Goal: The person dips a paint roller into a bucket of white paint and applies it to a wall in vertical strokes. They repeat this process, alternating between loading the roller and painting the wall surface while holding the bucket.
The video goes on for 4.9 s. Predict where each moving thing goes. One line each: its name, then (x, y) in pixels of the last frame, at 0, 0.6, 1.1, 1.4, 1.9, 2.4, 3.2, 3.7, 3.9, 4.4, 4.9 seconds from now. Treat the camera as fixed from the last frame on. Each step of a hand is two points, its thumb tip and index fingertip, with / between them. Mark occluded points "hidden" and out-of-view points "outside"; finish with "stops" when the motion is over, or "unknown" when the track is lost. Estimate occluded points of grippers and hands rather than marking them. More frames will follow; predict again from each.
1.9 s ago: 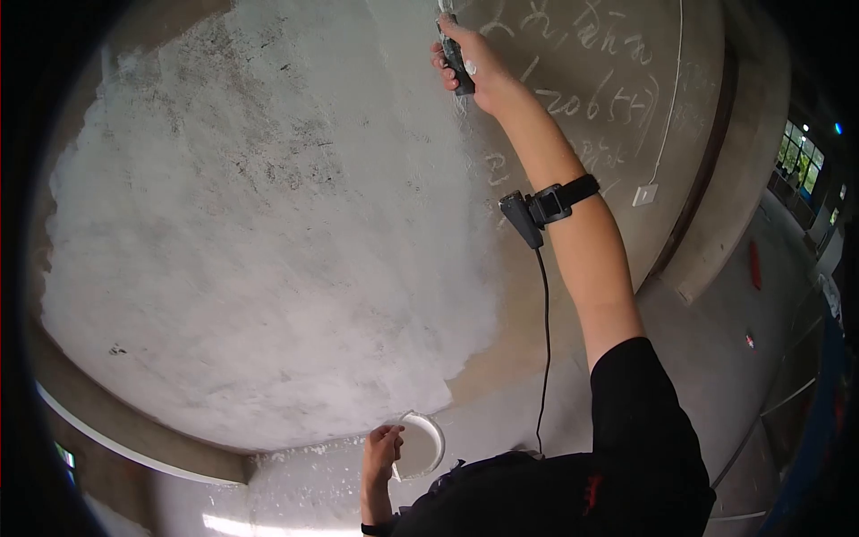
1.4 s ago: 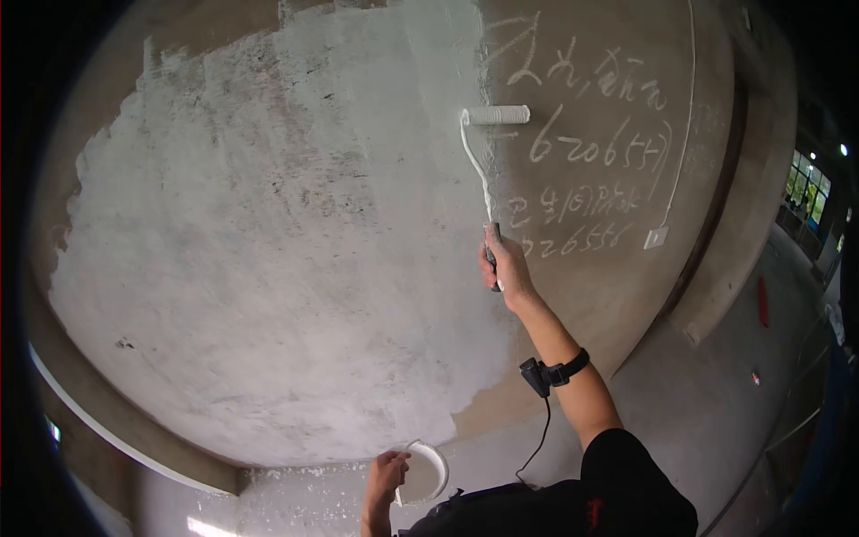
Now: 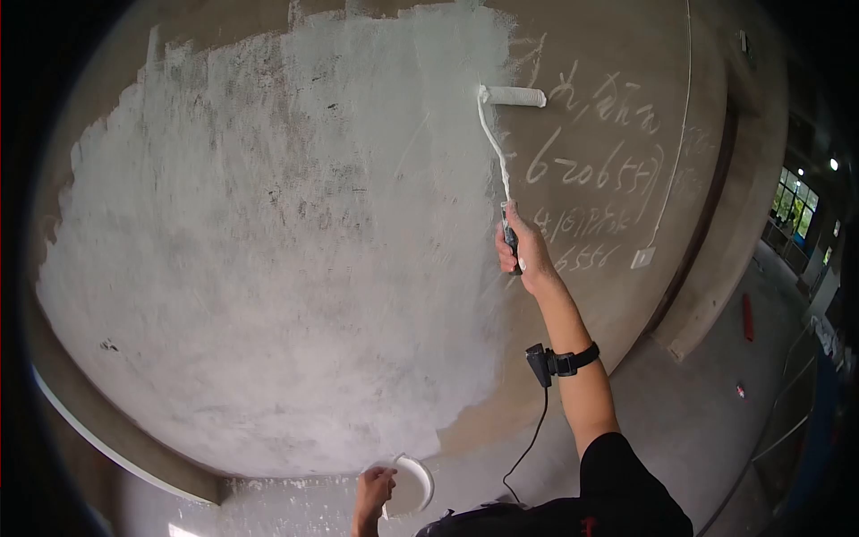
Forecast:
small paint roller with black handle: (499, 153) (485, 323) (497, 182) (496, 133) (486, 280) (485, 377) (490, 341) (492, 354) (491, 375) (472, 330) (473, 369)
right hand: (511, 202)/(508, 241) (498, 362)/(496, 387) (507, 226)/(506, 262) (506, 175)/(505, 216) (496, 319)/(491, 344) (495, 401)/(495, 422) (499, 373)/(498, 395) (499, 381)/(497, 401) (501, 400)/(502, 418) (480, 364)/(477, 384) (484, 395)/(484, 415)

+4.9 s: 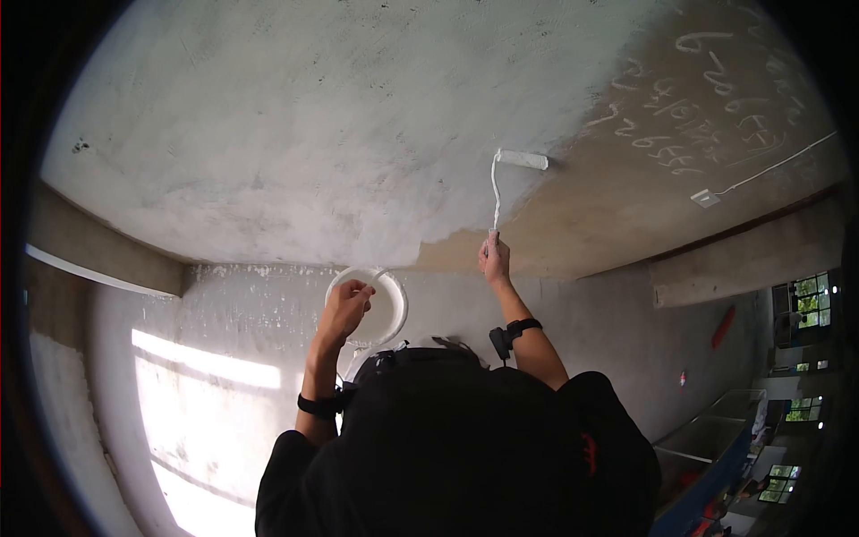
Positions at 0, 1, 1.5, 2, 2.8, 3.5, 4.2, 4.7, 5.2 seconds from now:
small paint roller with black handle: (497, 195) (640, 9) hidden (604, 68) (651, 56) (699, 0) (565, 160) (680, 28) (675, 21)
white paint bucket: (369, 307) (374, 310) (368, 307) (370, 307) (385, 305) (380, 309) (392, 308) (389, 309) (382, 309)
left hand: (369, 289)/(372, 295) (369, 287)/(372, 294) (359, 283)/(361, 287) (360, 283)/(363, 287) (377, 285)/(378, 289) (373, 285)/(374, 289) (386, 285)/(387, 290) (381, 286)/(383, 291) (374, 287)/(376, 291)
right hand: (497, 229)/(486, 250) (632, 62)/(607, 89) outside (590, 115)/(572, 134) (631, 102)/(628, 118) (676, 39)/(662, 58) (550, 204)/(553, 213) (661, 69)/(653, 86) (653, 60)/(650, 78)

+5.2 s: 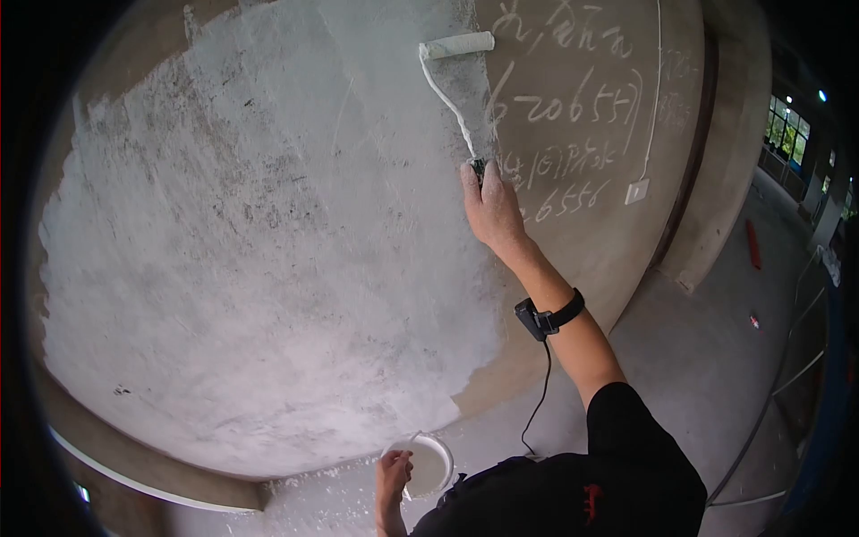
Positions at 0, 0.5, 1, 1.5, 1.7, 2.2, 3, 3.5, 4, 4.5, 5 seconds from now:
small paint roller with black handle: (458, 117) (488, 282) (470, 143) (479, 182) (491, 270) (497, 333) (492, 257) (504, 360) (501, 350) (462, 245) (492, 338)
white paint bucket: (421, 466) (425, 460) (430, 457) (423, 459) (423, 457) (428, 456) (440, 450) (447, 449) (455, 445) (460, 442) (461, 441)
left hand: (407, 453)/(411, 455) (412, 447)/(415, 450) (415, 447)/(420, 449) (411, 449)/(415, 451) (411, 449)/(417, 453) (414, 446)/(419, 450) (426, 440)/(430, 444) (431, 441)/(435, 446) (440, 438)/(443, 443) (446, 433)/(448, 438) (447, 433)/(449, 438)
right hand: (466, 169)/(482, 179) (494, 319)/(504, 321) (480, 196)/(493, 204) (477, 215)/(489, 226) (495, 309)/(506, 314) (504, 363)/(513, 368) (483, 273)/(498, 277) (515, 385)/(526, 390) (515, 380)/(525, 386) (477, 291)/(492, 297) (506, 369)/(516, 372)

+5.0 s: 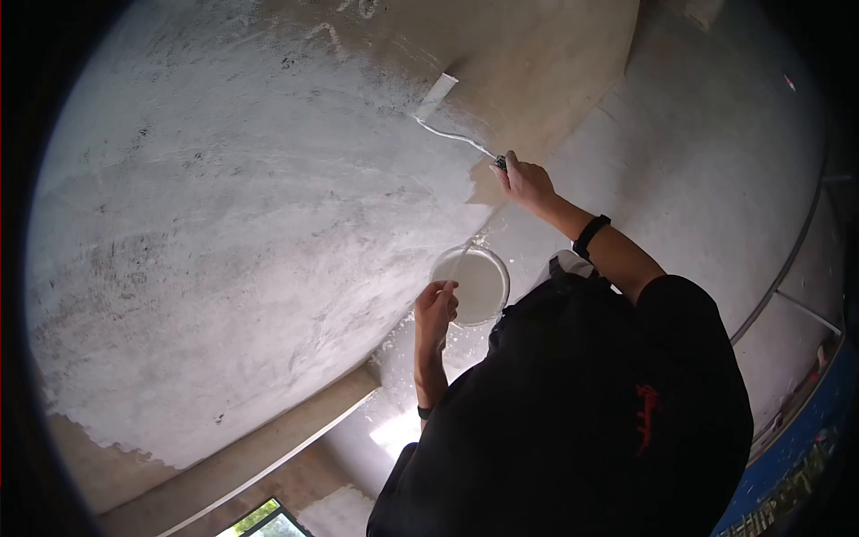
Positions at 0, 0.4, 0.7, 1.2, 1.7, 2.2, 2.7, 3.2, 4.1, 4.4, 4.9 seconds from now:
small paint roller with black handle: (460, 137) (531, 182) (552, 190) (509, 288) (491, 290) (500, 284) (497, 273) (497, 253) (481, 302) (470, 304) (462, 269)
white paint bucket: (471, 285) (474, 288) (473, 281) (461, 280) (466, 287) (466, 283) (463, 279) (480, 264) (451, 298) (442, 300) (440, 304)
left hand: (451, 284)/(457, 286) (448, 286)/(455, 287) (448, 281)/(455, 283) (438, 277)/(446, 279) (443, 283)/(451, 284) (449, 280)/(456, 281) (448, 284)/(455, 285) (448, 290)/(454, 294) (434, 292)/(445, 289) (420, 295)/(432, 292) (413, 297)/(424, 295)
right hand: (494, 168)/(511, 166) (550, 196)/(564, 200) (584, 214)/(601, 215) (567, 281)/(585, 268) (519, 289)/(528, 282) (526, 285)/(526, 278) (526, 272)/(528, 269) (533, 250)/(530, 247) (506, 292)/(525, 276) (501, 290)/(525, 273) (502, 264)/(535, 252)

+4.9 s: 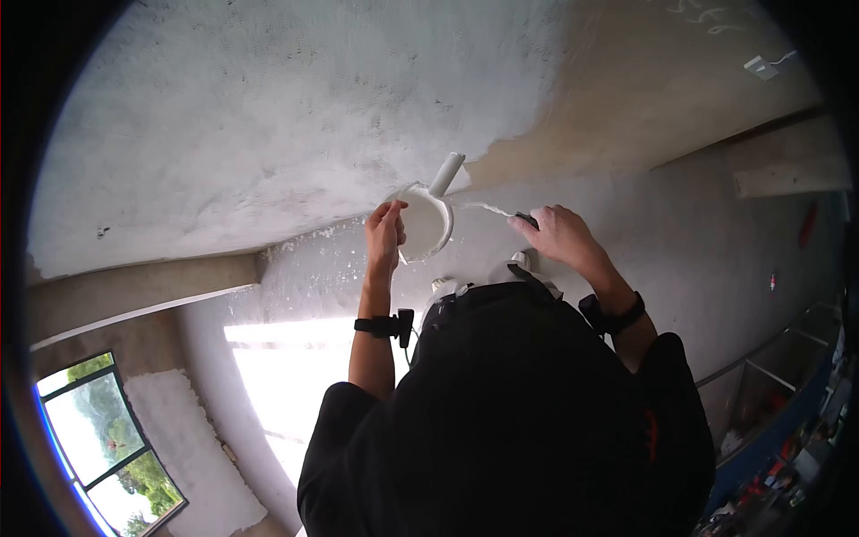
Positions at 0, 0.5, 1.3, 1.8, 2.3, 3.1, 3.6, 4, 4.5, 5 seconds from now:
small paint roller with black handle: (470, 204) (555, 111) (558, 82) (539, 108) (539, 95) (549, 116) (525, 125) (533, 111) (551, 66) (554, 57)
left hand: (396, 201)/(406, 206) (401, 207)/(409, 213) (406, 215)/(413, 222) stops
right hand: (513, 223)/(541, 233) (587, 161)/(598, 181) (570, 130)/(576, 153) (548, 155)/(552, 170) (546, 141)/(548, 155) (555, 165)/(557, 175) (532, 175)/(536, 166) (536, 165)/(540, 153) (562, 118)/(562, 132) (563, 112)/(565, 126)

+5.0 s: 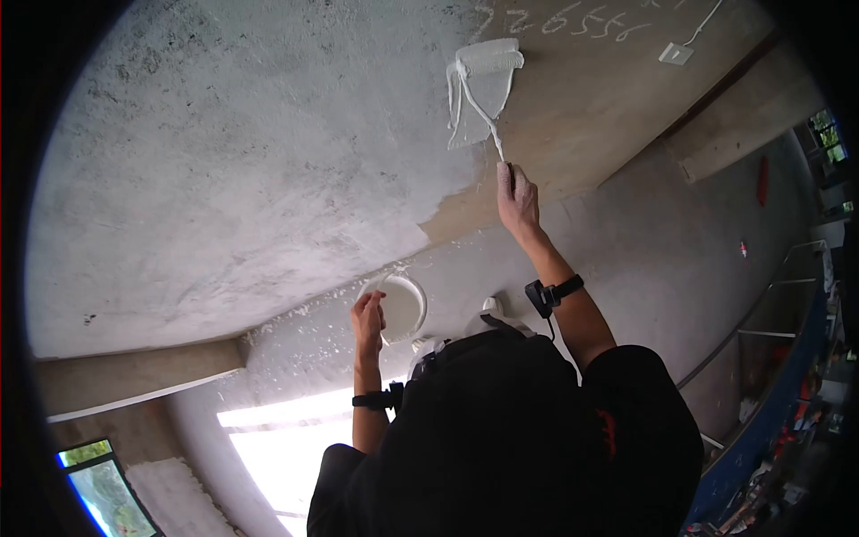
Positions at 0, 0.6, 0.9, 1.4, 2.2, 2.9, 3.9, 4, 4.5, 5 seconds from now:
small paint roller with black handle: (485, 117) (472, 202) (469, 189) (485, 140) (490, 74) (480, 176) (467, 138) (469, 129) (480, 68) (467, 92)
right hand: (500, 168)/(505, 180) (489, 244)/(489, 232) (483, 231)/(482, 218) (498, 182)/(499, 190) (508, 130)/(509, 143) (497, 221)/(495, 206) (475, 191)/(481, 194) (480, 179)/(483, 188) (489, 123)/(490, 141) (480, 145)/(480, 157)

